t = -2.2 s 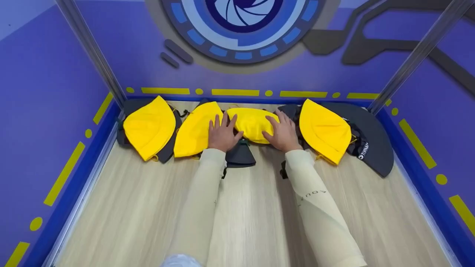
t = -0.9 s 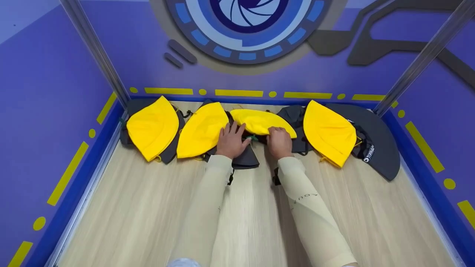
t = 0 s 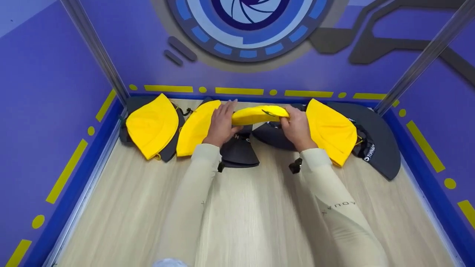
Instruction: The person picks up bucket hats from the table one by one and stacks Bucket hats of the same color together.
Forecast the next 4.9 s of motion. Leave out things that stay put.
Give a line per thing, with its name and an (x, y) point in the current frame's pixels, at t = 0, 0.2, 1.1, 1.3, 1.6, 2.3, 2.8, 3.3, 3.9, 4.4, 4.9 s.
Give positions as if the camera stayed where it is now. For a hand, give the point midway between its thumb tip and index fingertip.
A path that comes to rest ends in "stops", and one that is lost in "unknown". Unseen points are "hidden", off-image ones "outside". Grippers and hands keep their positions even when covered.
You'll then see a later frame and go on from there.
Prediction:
yellow bucket hat: (260, 115) (260, 115) (266, 89) (264, 85) (257, 86) (238, 100) (237, 136) (231, 173) (232, 191) stops
left hand: (243, 118) (243, 124) (234, 99) (230, 94) (221, 96) (204, 109) (205, 143) (203, 173) (203, 188) (237, 193) (245, 195)
right hand: (281, 115) (280, 115) (301, 103) (303, 99) (297, 99) (279, 115) (277, 148) (269, 181) (267, 191) (253, 191) (249, 195)

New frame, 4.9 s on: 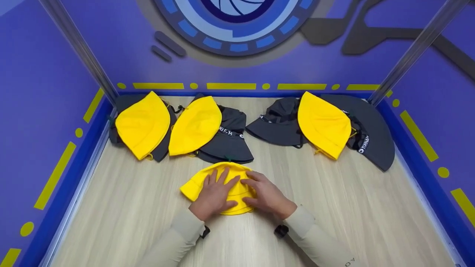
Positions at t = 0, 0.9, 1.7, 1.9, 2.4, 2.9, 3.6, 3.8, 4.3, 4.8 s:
yellow bucket hat: (324, 125) (324, 125) (316, 122) (316, 122) (318, 119) (319, 109) (322, 88) (322, 89) (303, 93) (297, 100)
left hand: (241, 192) (243, 194) (243, 193) (243, 194) (243, 194) (243, 194) (243, 194) (243, 194) (243, 194) (245, 175)
right hand: (244, 192) (318, 143) (338, 146) (338, 142) (336, 139) (338, 134) (353, 119) (354, 119) (348, 126) (344, 129)

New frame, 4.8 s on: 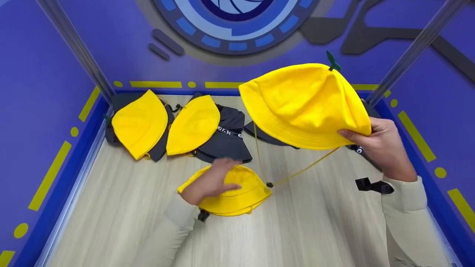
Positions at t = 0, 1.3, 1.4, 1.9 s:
yellow bucket hat: (308, 106) (276, 113) (273, 110) (252, 106)
left hand: (244, 176) (229, 120) (224, 118) (204, 115)
right hand: (344, 130) (328, 133) (326, 129) (308, 123)

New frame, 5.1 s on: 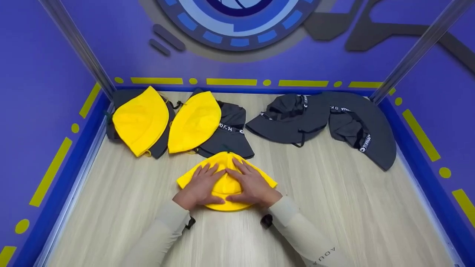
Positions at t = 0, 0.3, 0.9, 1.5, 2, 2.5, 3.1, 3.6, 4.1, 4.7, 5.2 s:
yellow bucket hat: (194, 122) (194, 122) (194, 122) (197, 117) (198, 112) (197, 114) (199, 109) (206, 98) (221, 81) (242, 76) (250, 88)

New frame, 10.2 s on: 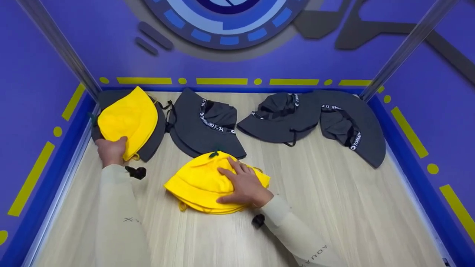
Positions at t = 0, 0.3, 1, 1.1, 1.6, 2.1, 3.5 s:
yellow bucket hat: (128, 122) (128, 121) (129, 119) (130, 119) (134, 116) (146, 109) (222, 98)
left hand: (117, 141) (125, 144) (129, 140) (131, 139) (135, 131) (146, 120) (191, 130)

